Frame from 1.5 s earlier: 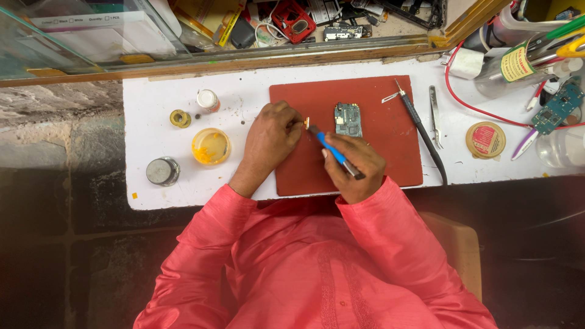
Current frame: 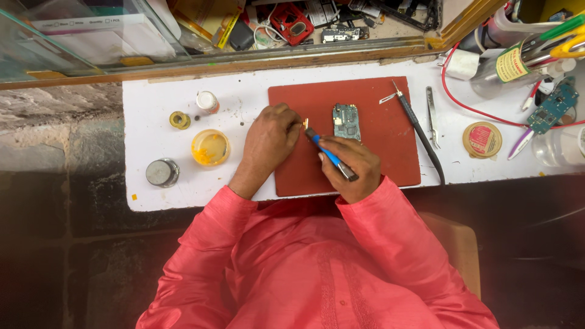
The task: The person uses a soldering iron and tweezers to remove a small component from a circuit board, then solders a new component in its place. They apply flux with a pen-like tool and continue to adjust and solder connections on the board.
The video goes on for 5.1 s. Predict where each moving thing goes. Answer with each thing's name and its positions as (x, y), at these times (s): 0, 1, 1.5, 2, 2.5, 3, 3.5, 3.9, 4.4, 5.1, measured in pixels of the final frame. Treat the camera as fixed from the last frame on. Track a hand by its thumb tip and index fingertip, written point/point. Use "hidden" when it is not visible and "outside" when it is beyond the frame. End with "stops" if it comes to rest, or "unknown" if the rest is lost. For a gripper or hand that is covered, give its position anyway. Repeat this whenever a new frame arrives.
blue-handled metal scraper tool: (331, 155) (339, 135) (343, 132) (343, 136) (343, 138) (367, 143) (344, 131) (340, 131) (337, 135) (389, 122)
right hand: (323, 154)/(323, 140) (331, 136)/(330, 123) (334, 135)/(331, 123) (334, 139)/(331, 128) (333, 140)/(331, 131) (355, 143)/(355, 134) (335, 133)/(333, 120) (332, 132)/(330, 121) (329, 135)/(327, 125) (376, 121)/(378, 111)

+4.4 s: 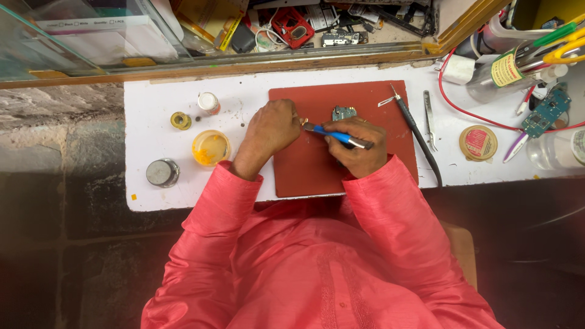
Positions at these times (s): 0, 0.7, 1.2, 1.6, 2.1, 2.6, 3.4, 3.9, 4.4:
blue-handled metal scraper tool: (338, 136) (389, 124) (382, 117) (386, 115) (386, 117) (384, 121) (386, 123) (377, 120) (367, 119)
left hand: (297, 116)/(292, 120) (298, 120)/(292, 122) (335, 166)/(328, 163) (333, 167)/(326, 165) (333, 166)/(326, 165) (333, 167)/(326, 166) (333, 167)/(325, 166) (324, 158)/(319, 154) (320, 154)/(315, 152)
right hand: (331, 136)/(329, 127) (377, 123)/(379, 113) (370, 121)/(376, 112) (372, 118)/(377, 111) (372, 120)/(373, 112) (370, 125)/(373, 118) (372, 126)/(375, 119) (374, 125)/(368, 115) (346, 139)/(355, 109)

